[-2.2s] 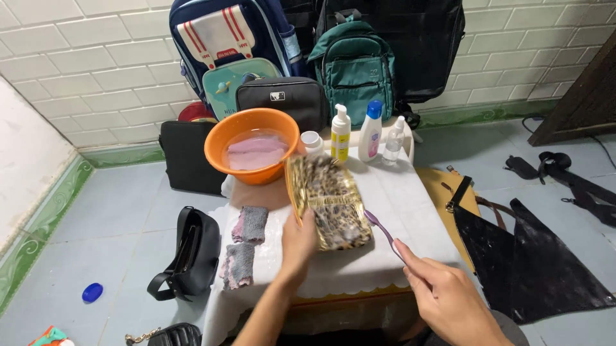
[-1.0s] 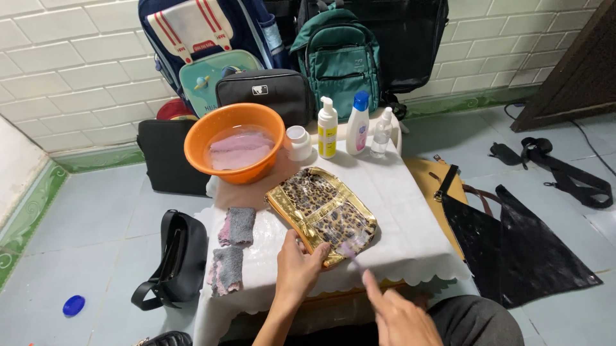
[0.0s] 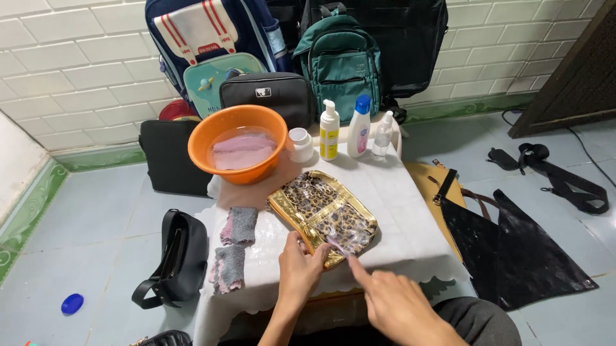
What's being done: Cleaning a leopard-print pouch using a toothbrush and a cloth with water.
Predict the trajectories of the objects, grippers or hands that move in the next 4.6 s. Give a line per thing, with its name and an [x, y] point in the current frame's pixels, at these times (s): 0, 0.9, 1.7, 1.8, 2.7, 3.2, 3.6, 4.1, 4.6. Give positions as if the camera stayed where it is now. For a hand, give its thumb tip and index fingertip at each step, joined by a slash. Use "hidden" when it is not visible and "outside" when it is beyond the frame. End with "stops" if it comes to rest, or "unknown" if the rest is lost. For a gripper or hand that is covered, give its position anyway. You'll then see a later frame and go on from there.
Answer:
purple and white toothbrush: [349, 258] [371, 237] [361, 238] [366, 250] [376, 261] [386, 242] [362, 223] [369, 241] [340, 252]
right hand: [374, 291]/[355, 257] [388, 270]/[376, 232] [376, 271]/[369, 237] [386, 292]/[373, 248] [393, 295]/[387, 259] [407, 278]/[395, 240] [371, 246]/[372, 228] [377, 276]/[377, 241] [354, 289]/[346, 247]

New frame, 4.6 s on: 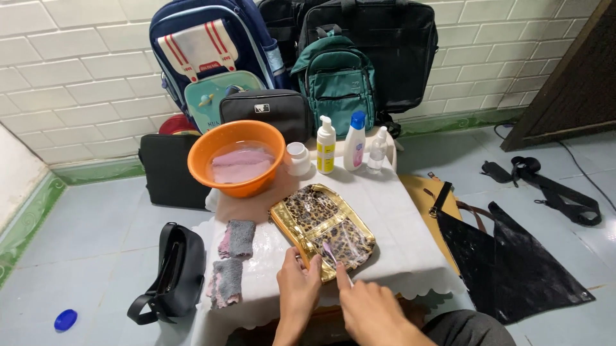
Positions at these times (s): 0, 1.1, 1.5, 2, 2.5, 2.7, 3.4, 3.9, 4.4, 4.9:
purple and white toothbrush: [339, 266] [346, 281] [356, 295] [331, 292] [364, 291] [377, 276] [349, 261] [346, 235] [347, 223] [332, 220]
left hand: [317, 259]/[308, 252] [312, 257]/[308, 252] [317, 269]/[303, 238] [326, 289]/[302, 236] [320, 282]/[301, 234] [323, 280]/[300, 234] [326, 275]/[298, 232] [315, 262]/[297, 240] [318, 263]/[296, 247] [317, 262]/[293, 245]
right hand: [353, 303]/[345, 262] [370, 321]/[354, 283] [381, 338]/[368, 298] [359, 334]/[341, 292] [389, 333]/[374, 288] [397, 313]/[387, 275] [367, 292]/[354, 248] [357, 261]/[353, 226] [361, 251]/[351, 218] [350, 245]/[335, 215]

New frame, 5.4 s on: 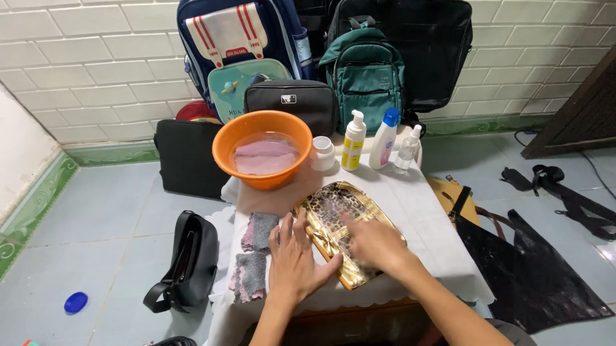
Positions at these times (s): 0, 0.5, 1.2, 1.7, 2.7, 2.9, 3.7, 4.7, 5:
purple and white toothbrush: [344, 216] [343, 218] [376, 220] [327, 210] [346, 239] [352, 243] [346, 258] [373, 264] [410, 231]
left hand: [338, 257]/[301, 212] [340, 260]/[302, 215] [344, 261]/[300, 209] [348, 263]/[294, 204] [348, 262]/[299, 208] [347, 260]/[311, 212] [346, 264]/[324, 217] [364, 261]/[320, 236] [342, 255]/[328, 223]
right hand: [363, 242]/[344, 210] [366, 242]/[339, 209] [396, 231]/[384, 218] [345, 248]/[331, 205] [367, 258]/[347, 235] [380, 272]/[354, 241] [369, 295]/[356, 256] [403, 295]/[377, 264] [427, 262]/[411, 236]

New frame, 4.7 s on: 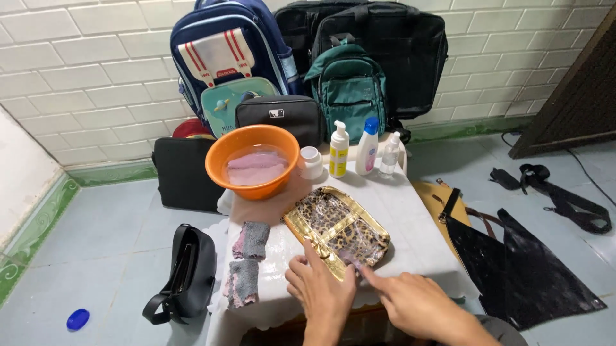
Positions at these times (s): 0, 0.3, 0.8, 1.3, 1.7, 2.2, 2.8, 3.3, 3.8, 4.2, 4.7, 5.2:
leopard-print pouch with gold trim: [337, 230] [337, 225] [326, 243] [330, 242] [328, 243] [329, 242] [330, 242] [332, 245] stops
purple and white toothbrush: [360, 267] [391, 233] [356, 252] [352, 250] [363, 224] [359, 259] [371, 263] [370, 285] [381, 246] [349, 261] [339, 241] [338, 236]
left hand: [353, 266]/[310, 243] [331, 261]/[317, 231] [286, 250]/[297, 228] [323, 257]/[298, 231] [330, 274]/[296, 232] [335, 282]/[293, 230] [333, 286]/[292, 231] [332, 293]/[293, 231] stops
right hand: [389, 295]/[364, 267] [407, 262]/[393, 238] [386, 264]/[359, 248] [380, 272]/[354, 251] [386, 244]/[365, 220] [399, 279]/[361, 261] [400, 285]/[374, 255] [400, 313]/[375, 280] [405, 270]/[388, 243] [371, 283]/[351, 258] [358, 258]/[336, 243] [352, 249]/[335, 242]

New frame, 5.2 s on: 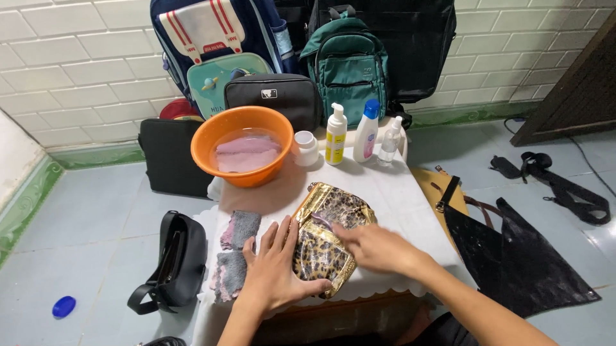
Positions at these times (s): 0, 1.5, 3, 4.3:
purple and white toothbrush: [333, 227] [315, 262] [332, 288] [358, 253]
left hand: [328, 286]/[290, 221] [326, 284]/[284, 219] [311, 292]/[304, 227] [316, 293]/[305, 228]
right hand: [348, 241]/[330, 232] [341, 285]/[312, 257] [371, 321]/[343, 284] [382, 286]/[359, 248]

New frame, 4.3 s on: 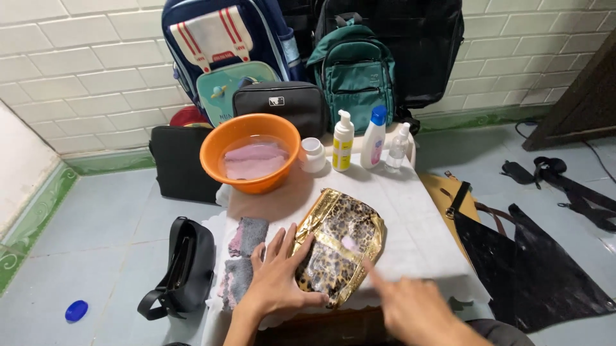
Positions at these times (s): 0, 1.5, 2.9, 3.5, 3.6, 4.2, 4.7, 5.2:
purple and white toothbrush: [365, 261] [350, 231] [375, 262] [369, 275] [357, 293] [328, 287] stops
left hand: [322, 302]/[311, 235] [322, 304]/[313, 234] [333, 291]/[308, 233] [334, 299]/[307, 233] stops
right hand: [389, 296]/[366, 256] [363, 247]/[347, 220] [401, 289]/[375, 264] [402, 311]/[375, 273] [388, 328]/[363, 286] [365, 318]/[329, 286] [364, 315]/[328, 286] [359, 317]/[328, 287]

